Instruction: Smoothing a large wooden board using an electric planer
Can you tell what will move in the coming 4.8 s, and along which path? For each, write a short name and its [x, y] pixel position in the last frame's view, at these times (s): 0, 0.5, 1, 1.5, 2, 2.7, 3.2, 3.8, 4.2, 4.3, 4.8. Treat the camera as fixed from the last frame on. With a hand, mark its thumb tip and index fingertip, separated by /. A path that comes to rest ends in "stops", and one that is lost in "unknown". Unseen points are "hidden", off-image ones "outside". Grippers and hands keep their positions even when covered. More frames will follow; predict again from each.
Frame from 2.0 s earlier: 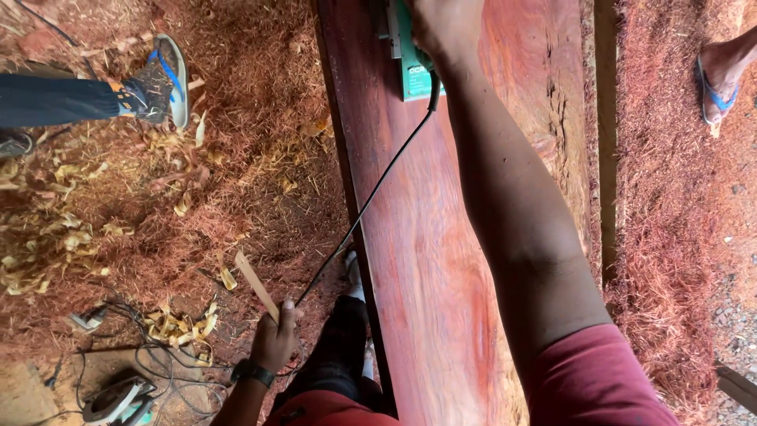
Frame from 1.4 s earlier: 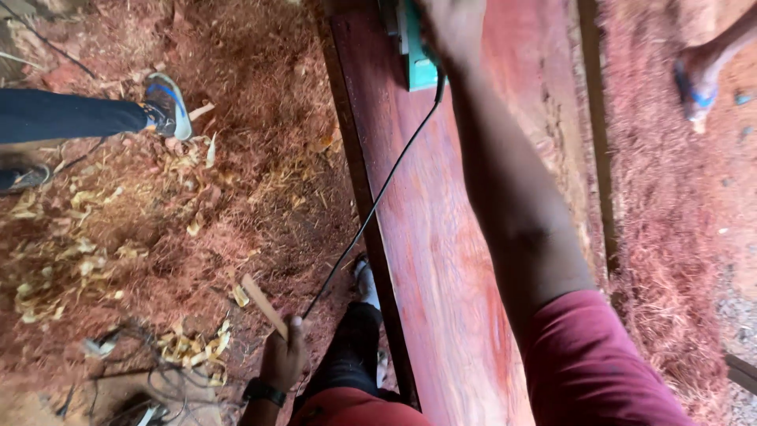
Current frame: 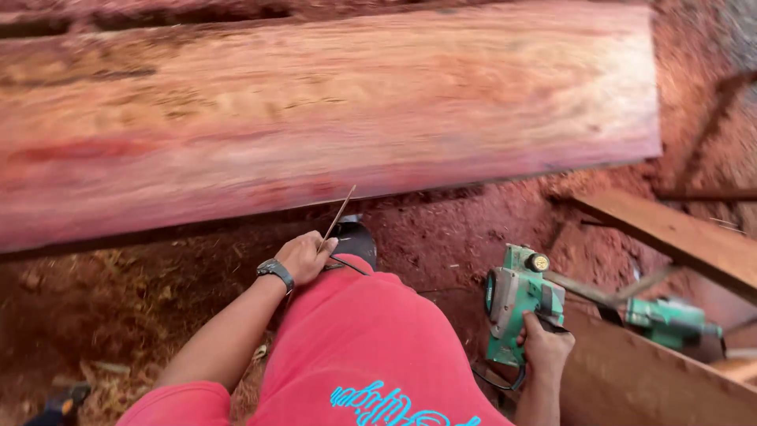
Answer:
green electric planer with black cord: [520, 305] [605, 272] [665, 188] [714, 80] [689, 68] [668, 73] [638, 79] [595, 81] [563, 82] [556, 81] [514, 83]
thin wooden stick: [337, 218] [438, 192] [459, 157] [533, 173] [568, 173] [544, 198] [528, 211] [499, 247] [484, 265] [482, 267] [478, 277]
left hand: [336, 240]/[320, 259] [445, 204]/[425, 224] [474, 176]/[465, 202] [547, 172]/[544, 206] [590, 183]/[596, 215] [570, 203]/[576, 231] [553, 214]/[565, 240] [523, 245]/[539, 266] [511, 260]/[519, 281] [509, 260]/[516, 281] [499, 271]/[515, 280]
right hand: [527, 311]/[523, 331] [607, 281]/[607, 297] [662, 203]/[672, 211] [727, 106]/[732, 103] [723, 81]/[715, 75] [701, 85]/[697, 79] [668, 89]/[666, 85] [622, 91]/[628, 85] [586, 92]/[594, 86] [579, 91]/[587, 85] [533, 91]/[537, 87]

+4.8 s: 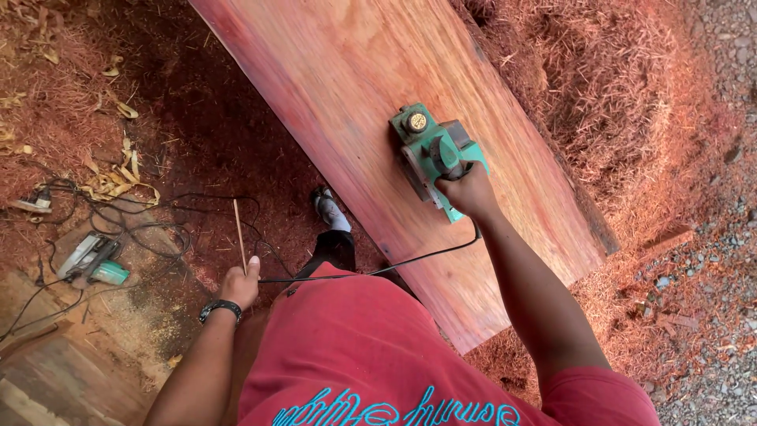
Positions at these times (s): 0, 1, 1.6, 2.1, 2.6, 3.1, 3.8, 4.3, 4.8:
green electric planer with black cord: [436, 157] [362, 47] outside outside outside outside outside outside outside
thin wooden stick: [240, 237] [229, 220] [193, 198] [140, 159] [103, 155] [45, 98] [11, 18] outside outside
left hand: [255, 253]/[262, 278] [244, 233]/[252, 261] [208, 208]/[221, 239] [156, 167]/[179, 198] [124, 158]/[152, 190] [73, 106]/[100, 142] [31, 16]/[61, 72] outside outside
right hand: [439, 181]/[445, 184] [369, 75]/[379, 75] outside outside outside outside outside outside outside

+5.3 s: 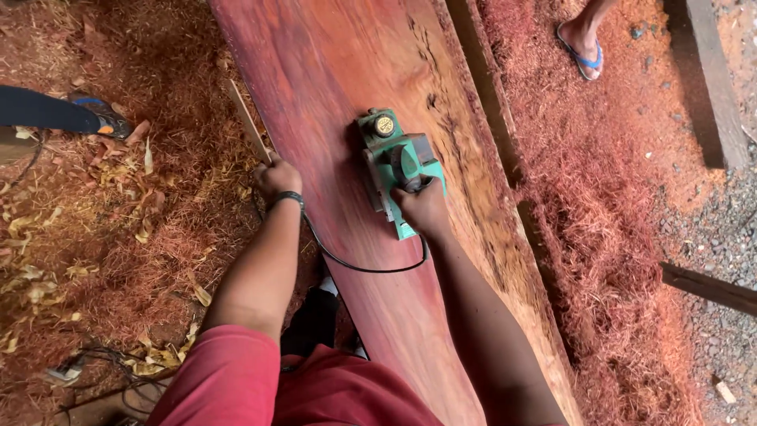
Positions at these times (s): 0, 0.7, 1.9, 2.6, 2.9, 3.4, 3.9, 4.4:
green electric planer with black cord: [399, 167] [360, 70] outside [407, 119] [494, 392] outside outside outside
thin wooden stick: [250, 123] [260, 124] [266, 123] [262, 108] [230, 200] [339, 300] [443, 402] [451, 405]
left hand: [273, 153]/[277, 167] [274, 141]/[278, 155] [279, 139]/[293, 161] [277, 132]/[281, 153] [283, 210]/[288, 215] [351, 324]/[366, 335] outside/[425, 418] outside/[433, 400]
right hand: [393, 188]/[405, 202] [357, 85]/[370, 98] outside [405, 150]/[416, 157] [481, 410]/outside outside outside outside

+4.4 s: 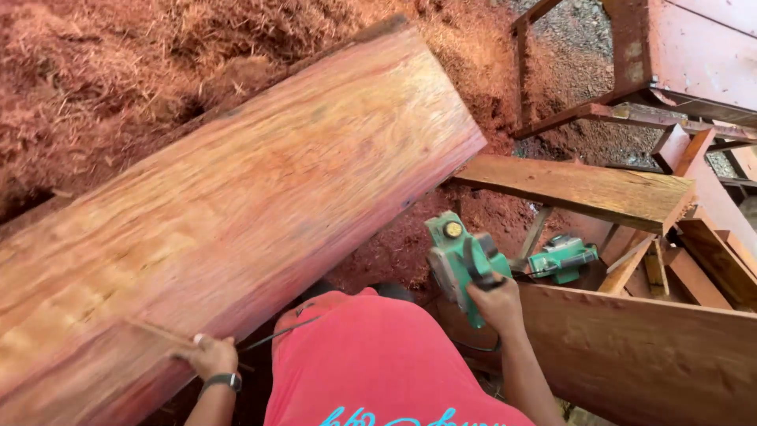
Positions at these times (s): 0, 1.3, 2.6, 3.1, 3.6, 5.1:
green electric planer with black cord: [465, 266] [468, 57] [417, 88] [387, 107] [360, 120] [224, 201]
thin wooden stick: [163, 334] [407, 205] [382, 266] [388, 290] [384, 308] outside
left hand: [199, 332]/[159, 359] [426, 216]/[436, 228] [401, 273]/[412, 271] [407, 293]/[419, 290] [405, 309]/[416, 304] [258, 424]/[275, 404]
right hand: [470, 287]/[486, 298] [498, 58]/[491, 55] [441, 91]/[441, 84] [408, 111]/[411, 102] [378, 123]/[387, 111] [243, 196]/[253, 185]

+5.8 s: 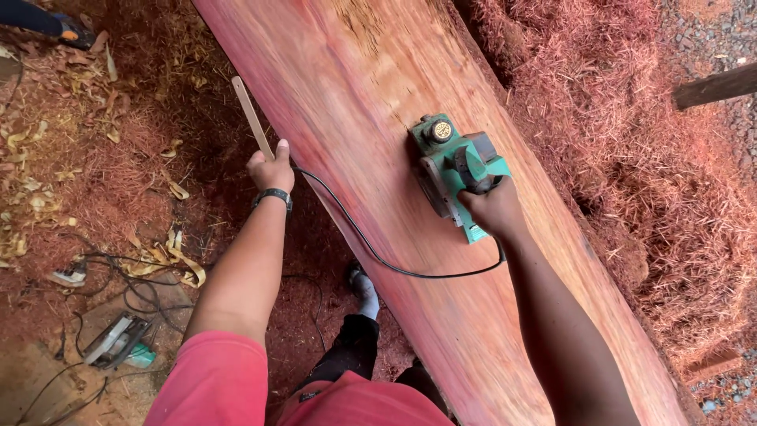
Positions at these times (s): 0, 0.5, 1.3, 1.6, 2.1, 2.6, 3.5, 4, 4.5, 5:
green electric planer with black cord: [458, 173] [415, 112] [360, 22] [351, 5] outside outside outside outside outside outside
thin wooden stick: [253, 120] [205, 51] [196, 32] [199, 32] [196, 32] [201, 39] outside outside outside outside
left hand: [287, 141]/[276, 154] [243, 63]/[241, 87] [226, 52]/[212, 62] [225, 50]/[211, 61] [222, 51]/[213, 62] [224, 52]/[216, 60] outside outside outside outside
right hand: [463, 193]/[474, 205] [425, 135]/[433, 145] [368, 44]/[378, 52] [363, 28]/[369, 32] outside outside outside outside outside outside

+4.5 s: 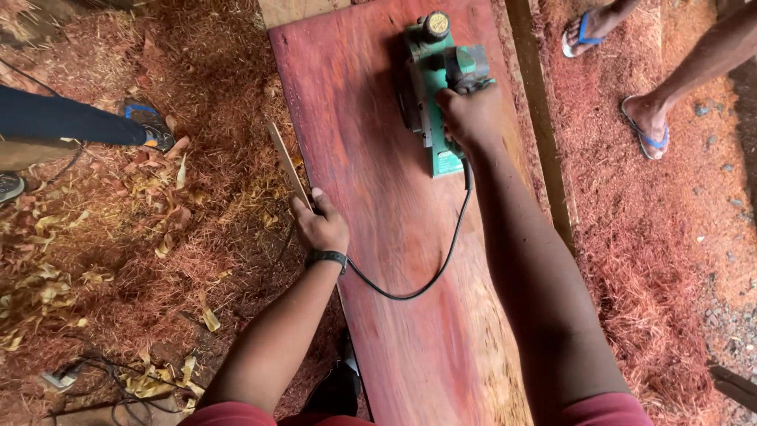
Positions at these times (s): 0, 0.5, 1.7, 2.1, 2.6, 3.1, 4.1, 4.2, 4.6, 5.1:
green electric planer with black cord: [444, 88] [424, 34] [455, 265] [436, 178] [407, 69] [396, 38] outside outside outside outside
thin wooden stick: [290, 166] [291, 171] [293, 168] [292, 165] [293, 167] [294, 160] outside outside outside outside
left hand: [316, 192]/[309, 197] [317, 192]/[308, 199] [311, 194]/[302, 196] [310, 192]/[303, 195] [312, 194]/[302, 198] [312, 192]/[302, 192] outside outside outside outside
right hand: [444, 99]/[448, 112] [425, 15]/[443, 17] [461, 305]/[466, 313] [442, 202]/[446, 212] [405, 67]/[420, 73] [388, 5]/[401, 10] outside outside outside outside

